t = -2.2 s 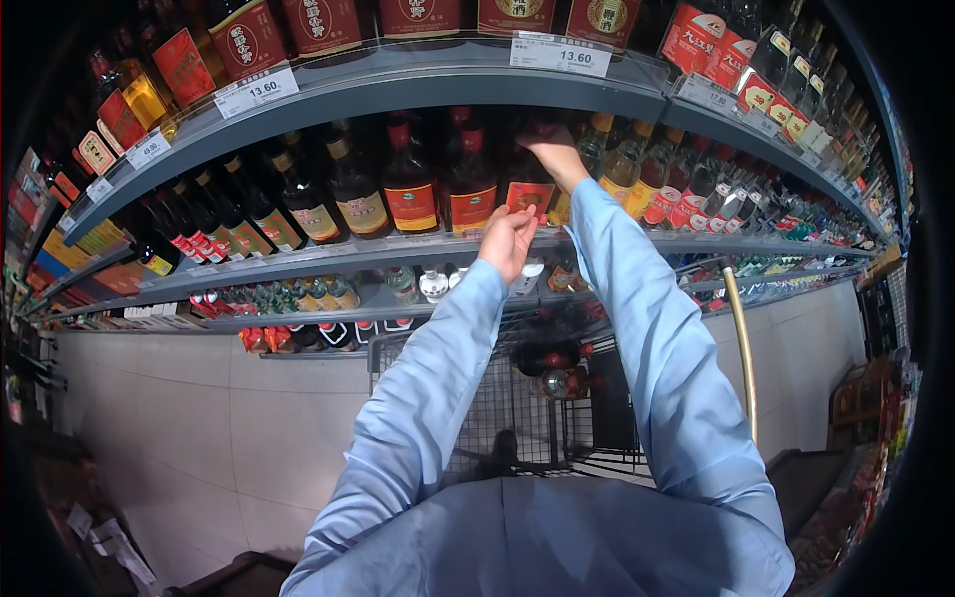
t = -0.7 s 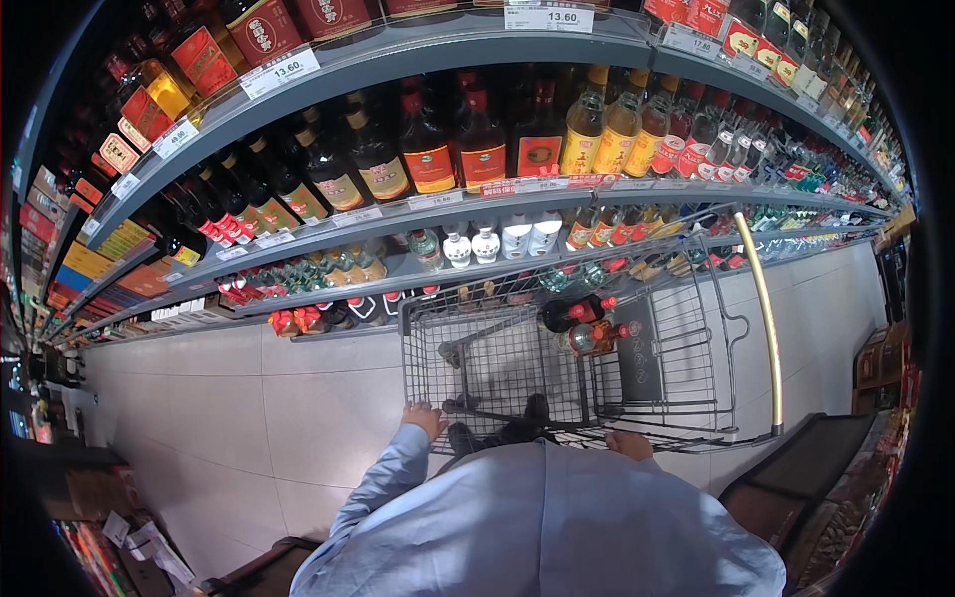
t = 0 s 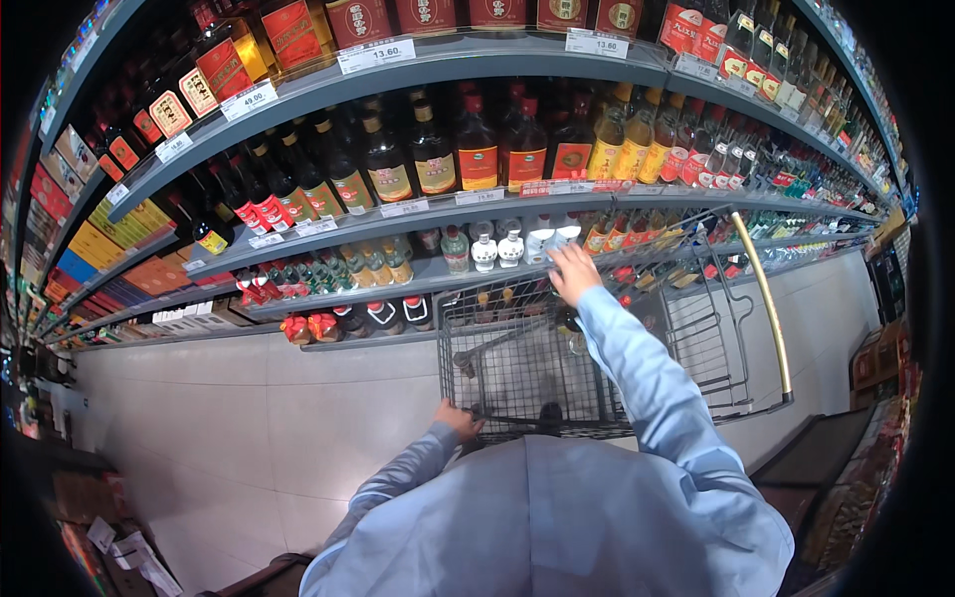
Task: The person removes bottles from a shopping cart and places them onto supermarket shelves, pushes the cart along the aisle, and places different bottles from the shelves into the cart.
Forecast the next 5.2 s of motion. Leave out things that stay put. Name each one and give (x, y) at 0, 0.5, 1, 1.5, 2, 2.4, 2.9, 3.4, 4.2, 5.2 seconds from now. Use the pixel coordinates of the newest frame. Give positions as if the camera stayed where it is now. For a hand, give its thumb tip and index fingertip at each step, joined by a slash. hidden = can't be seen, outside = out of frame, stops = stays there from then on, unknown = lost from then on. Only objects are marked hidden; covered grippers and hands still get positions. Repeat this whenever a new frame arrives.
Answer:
wire shopping cart with yellow handle: (597, 336) (594, 336) (594, 336) (594, 336) (594, 336) (595, 335) (598, 349) (599, 344) (569, 372) (541, 366)
left hand: (482, 419)/(463, 421) (498, 308)/(497, 293) (502, 190)/(501, 165) (503, 194)/(498, 171) (499, 213)/(493, 188) (467, 395)/(466, 385) (467, 413)/(462, 407) (490, 422)/(479, 420) (437, 431)/(427, 433) (428, 437)/(417, 444)
right hand: (556, 271)/(554, 250) (525, 179)/(524, 167) (519, 178)/(522, 176) (516, 176)/(520, 176) (530, 182)/(531, 179) (615, 393)/(618, 382) (623, 406)/(629, 414) (614, 407)/(619, 416) (589, 428)/(591, 429) (583, 438)/(592, 438)

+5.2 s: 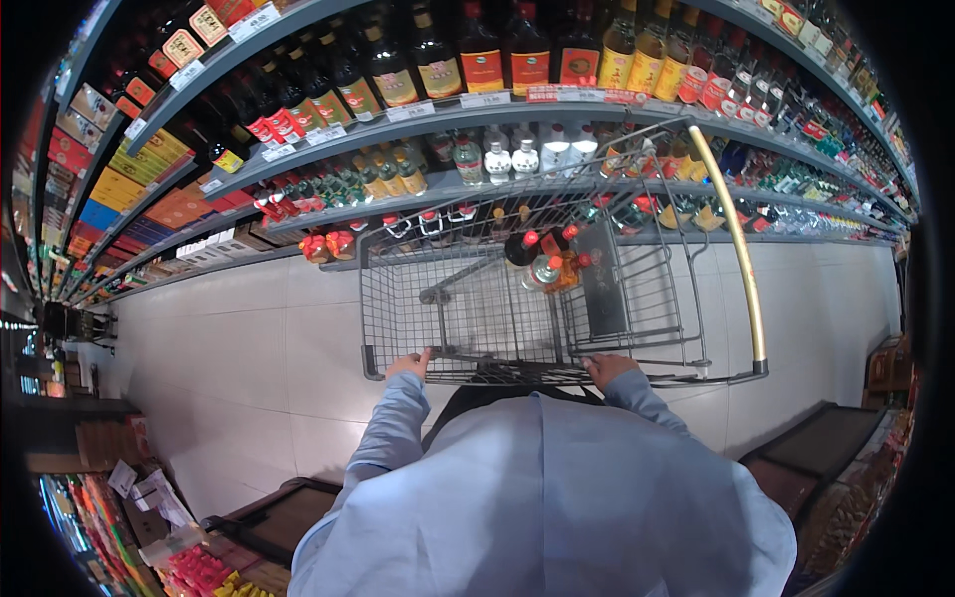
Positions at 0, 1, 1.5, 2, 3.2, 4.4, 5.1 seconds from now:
wire shopping cart with yellow handle: (545, 276) (498, 280) (481, 287) (474, 307) stops
clear bottle with red cap: (543, 272) (543, 272) (543, 272) (543, 272) (476, 331) (468, 179) (464, 172)
left hand: (429, 346)/(419, 355) (386, 342)/(378, 349) (395, 312)/(394, 306) (456, 297)/(458, 278) (428, 299)/(455, 278) (444, 180)/(435, 150) (440, 174)/(440, 161)
right hand: (585, 357)/(596, 360) (529, 363)/(539, 364) (523, 358)/(537, 371) (510, 318)/(523, 300) (440, 239)/(453, 243) (431, 164)/(430, 145) (429, 161)/(438, 158)

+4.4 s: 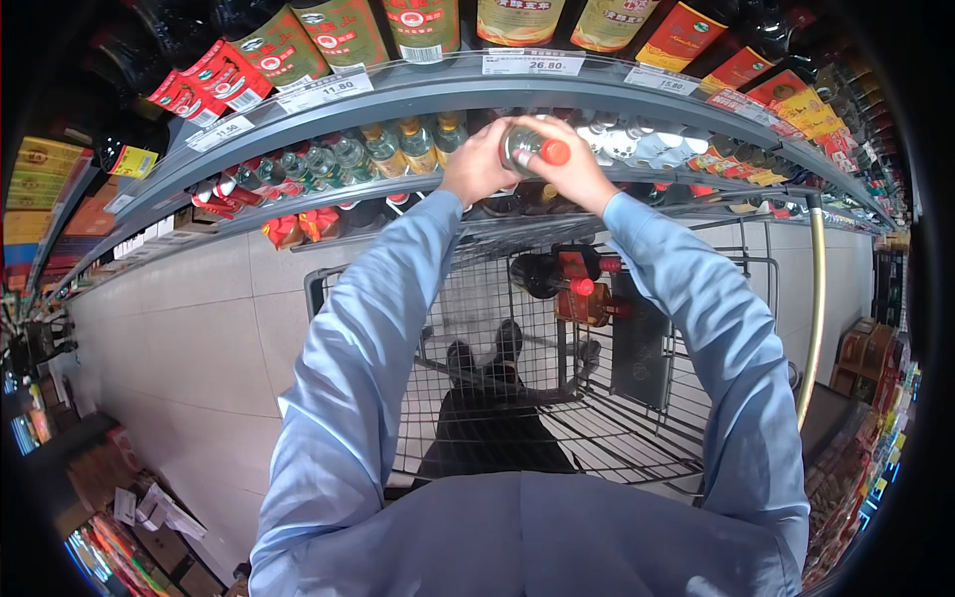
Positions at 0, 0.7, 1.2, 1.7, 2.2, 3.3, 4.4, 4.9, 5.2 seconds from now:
wire shopping cart with yellow handle: (555, 343) (555, 343) (555, 343) (555, 343) (555, 343) (555, 316) (537, 330) (523, 332) (502, 340)
clear bottle with red cap: (527, 151) (509, 135) (489, 134) (503, 133) stops
left hand: (529, 173)/(513, 119) (499, 148)/(494, 124) (488, 157)/(491, 122) (495, 160)/(484, 125) (498, 252)/(502, 216) (410, 417)/(400, 417) (385, 432)/(381, 431) (359, 425)/(355, 427) (336, 421)/(335, 420)
right hand: (522, 152)/(520, 116) (486, 127)/(490, 119) (491, 111)/(503, 99) (498, 104)/(504, 93) (555, 258)/(550, 218) (629, 428)/(637, 427) (609, 430)/(618, 428) (582, 437)/(589, 432) (562, 448)/(565, 439)

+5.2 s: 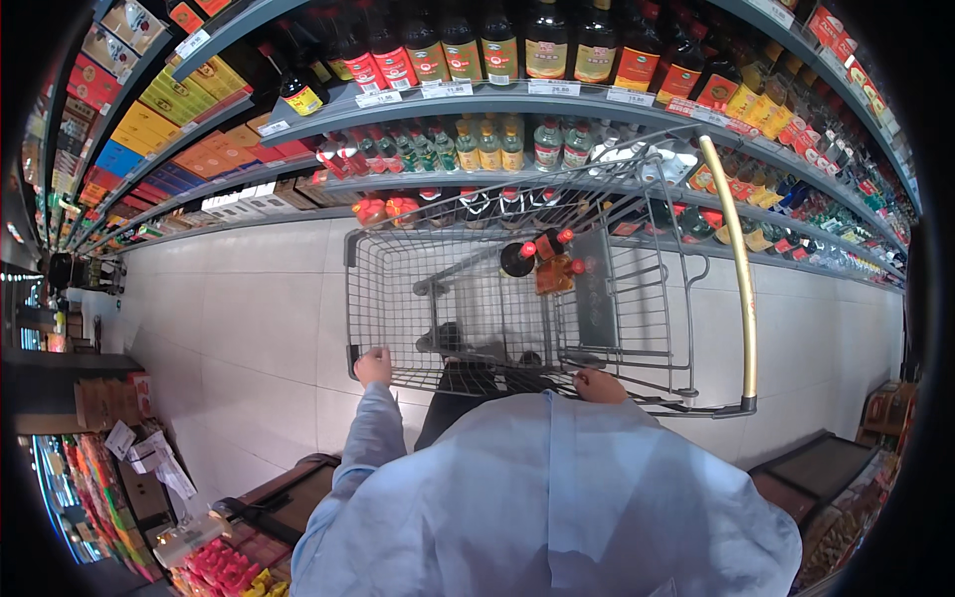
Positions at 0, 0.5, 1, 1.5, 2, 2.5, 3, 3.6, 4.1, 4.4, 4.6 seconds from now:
wire shopping cart with yellow handle: (534, 287) (517, 288) (504, 277) stops
round dark bottle with yellow label: (518, 258) (518, 258) (515, 264) (474, 272) (421, 243) (373, 134) (340, 73) (351, 78) (356, 75) (352, 76) (334, 82)
left hand: (386, 343)/(383, 347) (387, 316)/(388, 313) (449, 282)/(452, 274) (440, 289)/(437, 239) (372, 257)/(413, 226) (341, 163)/(363, 158) (326, 83)/(337, 83) (339, 82)/(354, 85) (338, 80)/(358, 93) (339, 78)/(358, 88) (322, 104)/(331, 104)
right hand: (574, 375)/(578, 376) (528, 275)/(542, 261) (509, 246)/(518, 240) (452, 241)/(464, 241) (371, 129)/(377, 131) (303, 91)/(312, 80) (301, 53)/(306, 49) (317, 51)/(328, 48) (327, 45)/(342, 33) (323, 45)/(340, 30) (318, 91)/(332, 57)

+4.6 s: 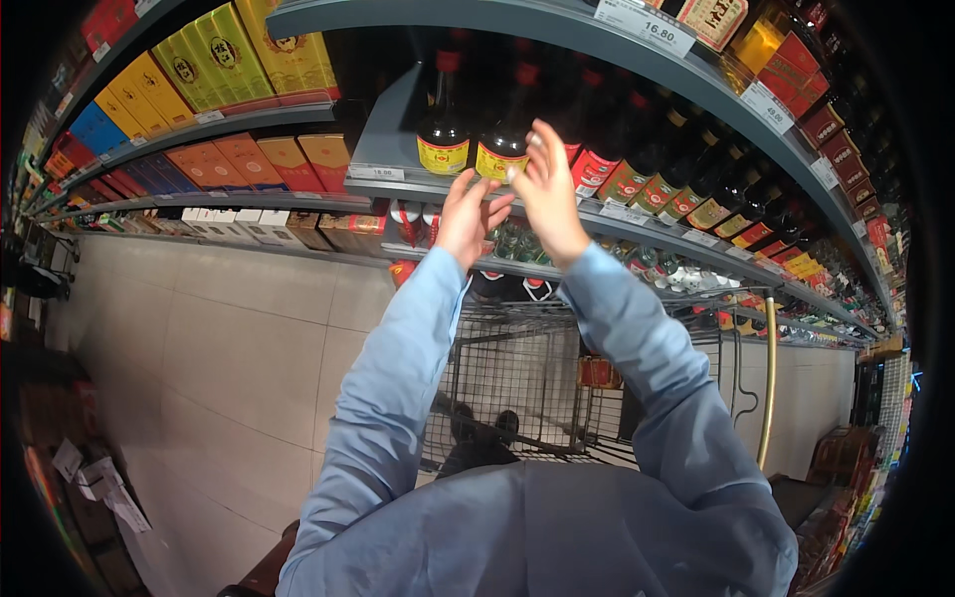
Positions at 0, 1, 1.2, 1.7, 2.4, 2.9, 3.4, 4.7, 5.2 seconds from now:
wire shopping cart with yellow handle: (579, 376) (584, 380) (591, 374) (598, 382) (626, 385) stops
flat dark bottle with orange label: (602, 344) (602, 344) (602, 344) (602, 344) (602, 344) (610, 355) (612, 357) (452, 426) (358, 358)
left hand: (483, 174)/(473, 167) (451, 452)/(442, 450) (453, 454)/(446, 453) (469, 455)/(465, 452) (592, 376)/(591, 372) (588, 390)/(588, 388) (598, 384)/(590, 363) (445, 470)/(429, 429) (338, 410)/(323, 346)
right hand: (510, 164)/(537, 122) (566, 475)/(569, 469) (564, 474)/(566, 468) (572, 457)/(572, 453) (656, 359)/(660, 345) (629, 356)/(630, 345) (629, 362)/(630, 353) (469, 418)/(481, 388) (337, 333)/(365, 294)

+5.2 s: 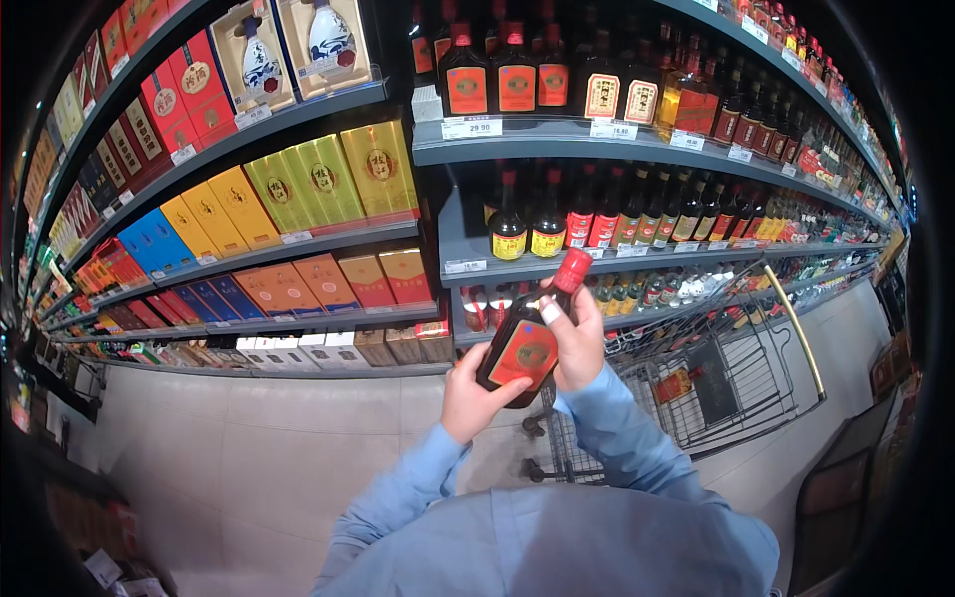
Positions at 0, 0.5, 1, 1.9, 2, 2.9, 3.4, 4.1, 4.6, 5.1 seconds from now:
flat dark bottle with orange label: (528, 346) (566, 176) (586, 74) (561, 88) stops
left hand: (528, 378)/(505, 344) (559, 208)/(536, 165) (568, 96)/(556, 61) (546, 105)/(548, 80) (548, 106)/(548, 82) (527, 126)/(522, 112) (531, 127)/(528, 109) (459, 108)/(452, 98) (463, 115)/(460, 100) (544, 130)/(547, 106)
right hand: (543, 299)/(549, 279) (601, 119)/(592, 113) (591, 32)/(593, 27) (551, 44)/(565, 38) (552, 44)/(573, 31) (582, 114)/(580, 103) (574, 111)/(571, 100) (517, 126)/(516, 108) (524, 126)/(524, 105) (587, 107)/(590, 100)

